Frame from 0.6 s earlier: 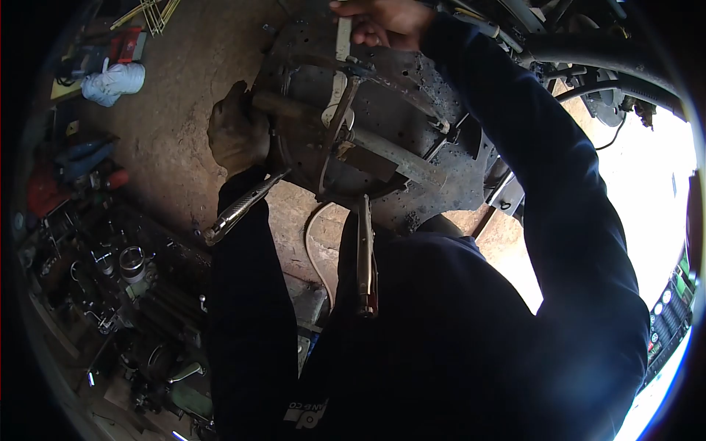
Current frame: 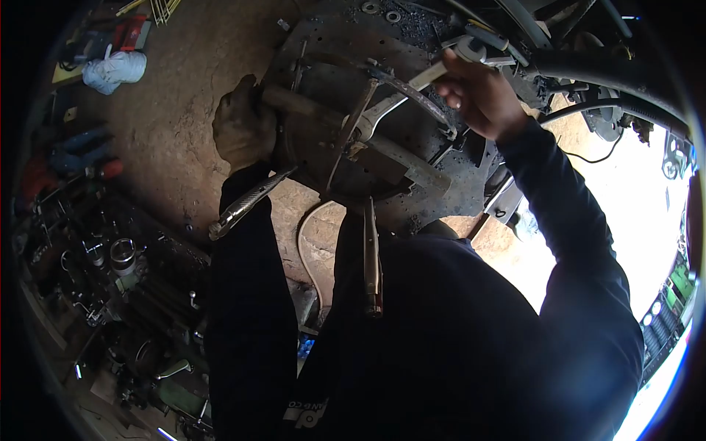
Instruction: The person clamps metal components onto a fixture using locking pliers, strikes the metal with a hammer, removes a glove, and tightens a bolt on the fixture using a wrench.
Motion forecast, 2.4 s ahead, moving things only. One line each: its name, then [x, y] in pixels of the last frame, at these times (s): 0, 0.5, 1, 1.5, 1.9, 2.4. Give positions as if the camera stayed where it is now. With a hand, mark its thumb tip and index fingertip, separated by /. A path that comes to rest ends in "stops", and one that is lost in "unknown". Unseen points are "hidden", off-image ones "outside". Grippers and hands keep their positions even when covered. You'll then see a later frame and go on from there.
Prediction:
silver open-end wrench: [417, 84] [385, 55] [326, 64] [407, 58] [373, 56] [340, 60]
right hand: [442, 47]/[432, 56] [404, 11]/[398, 22] [307, 29]/[319, 37] [434, 20]/[424, 31] [381, 4]/[385, 23] [325, 13]/[335, 25]

